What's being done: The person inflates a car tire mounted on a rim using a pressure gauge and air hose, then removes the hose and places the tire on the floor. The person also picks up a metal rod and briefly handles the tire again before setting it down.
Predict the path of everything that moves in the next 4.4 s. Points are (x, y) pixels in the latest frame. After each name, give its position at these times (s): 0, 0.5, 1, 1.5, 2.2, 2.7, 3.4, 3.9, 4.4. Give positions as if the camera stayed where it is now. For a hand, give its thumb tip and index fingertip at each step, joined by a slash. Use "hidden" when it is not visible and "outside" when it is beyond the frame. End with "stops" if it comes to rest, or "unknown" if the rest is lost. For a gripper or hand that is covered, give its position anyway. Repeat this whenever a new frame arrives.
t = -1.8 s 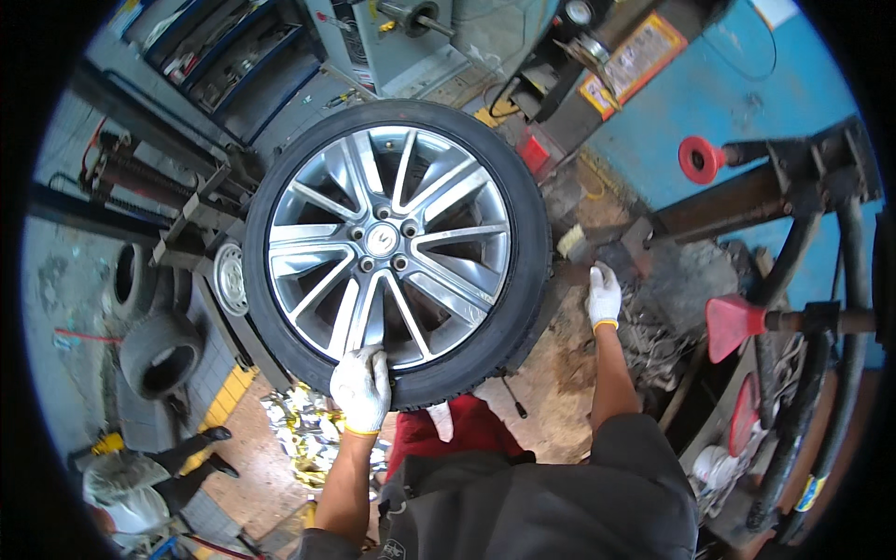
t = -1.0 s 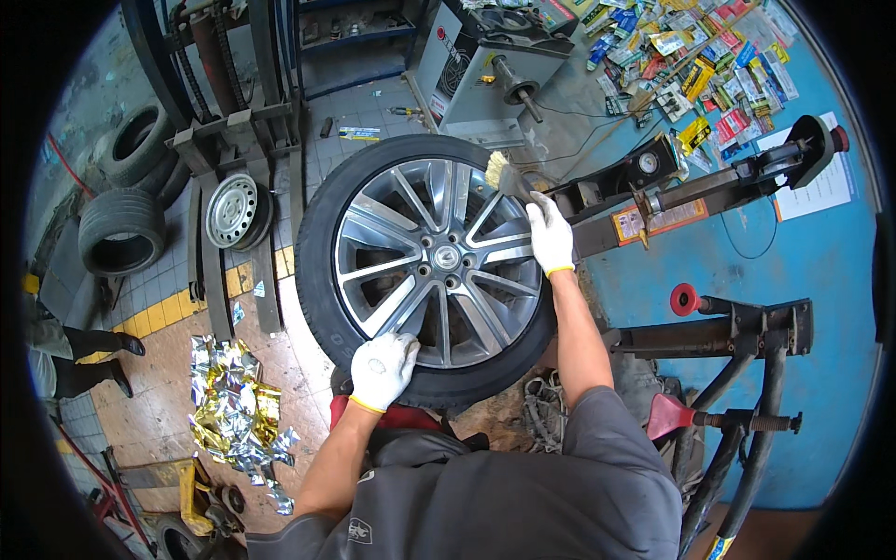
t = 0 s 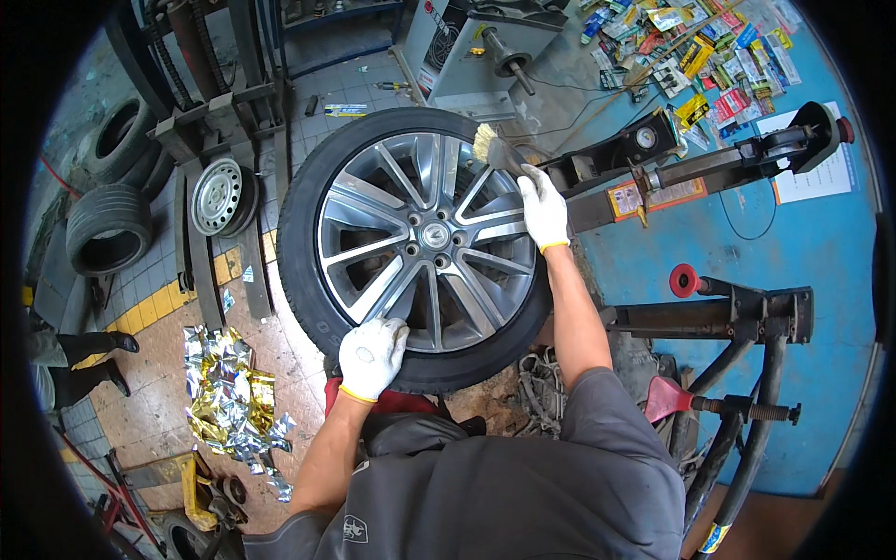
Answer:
paste brush with pale bristles: (503, 155) (500, 152) (502, 154) (538, 159) (521, 350) (489, 342) hidden hidden hidden
left hand: (403, 332)/(400, 326) (403, 331)/(400, 326) (401, 331)/(399, 326) (400, 330)/(398, 325) (386, 330)/(386, 324) (369, 319)/(367, 312) (384, 328)/(384, 322) (282, 332)/(286, 322) (176, 352)/(179, 353)
right hand: (523, 180)/(525, 168) (520, 176)/(522, 164) (520, 179)/(522, 166) (560, 195)/(555, 186) (519, 353)/(510, 353) (492, 351)/(487, 352) (532, 345)/(536, 344) (433, 272)/(456, 294) (443, 269)/(461, 286)

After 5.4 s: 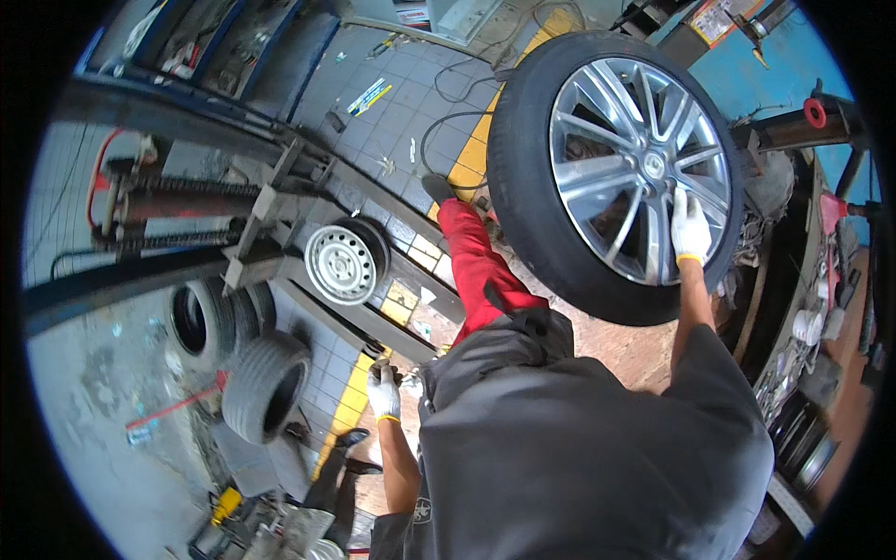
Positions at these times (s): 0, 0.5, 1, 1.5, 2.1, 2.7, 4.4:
black air hose with brass nozzle: (427, 137) (427, 137) (427, 137) (427, 137) (623, 1) outside (562, 14)
left hand: (383, 363)/(387, 360) (367, 63)/(371, 66) (444, 34)/(432, 47) (593, 7)/(595, 13) outside outside outside
right hand: (680, 192)/(687, 197) (687, 244)/(684, 247) (671, 222)/(670, 232) (666, 231)/(673, 244) (613, 91)/(631, 111) outside (627, 97)/(622, 108)

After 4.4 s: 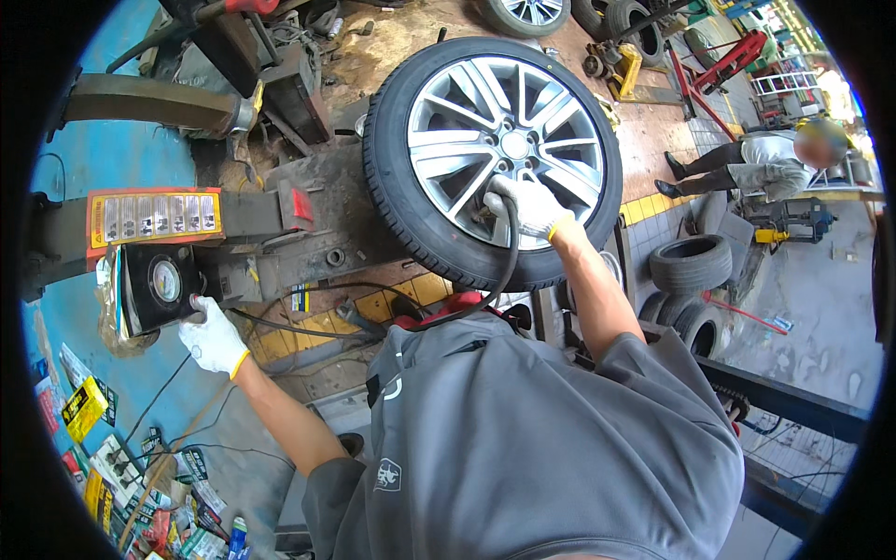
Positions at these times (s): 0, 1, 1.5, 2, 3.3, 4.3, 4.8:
black air hose with brass nozzle: (420, 326) (435, 335) (270, 327) (218, 342) (390, 377) stops
left hand: (194, 295)/(198, 320) (220, 290)/(219, 317) (306, 304)/(307, 308) (226, 302)/(233, 315) (389, 292)/(392, 272) (368, 290)/(368, 279) (365, 297)/(365, 286)
right hand: (488, 203)/(492, 200) (462, 213)/(462, 203) (327, 304)/(282, 273) (391, 291)/(367, 264) (477, 221)/(467, 210) (455, 201)/(453, 199) (455, 196)/(446, 175)

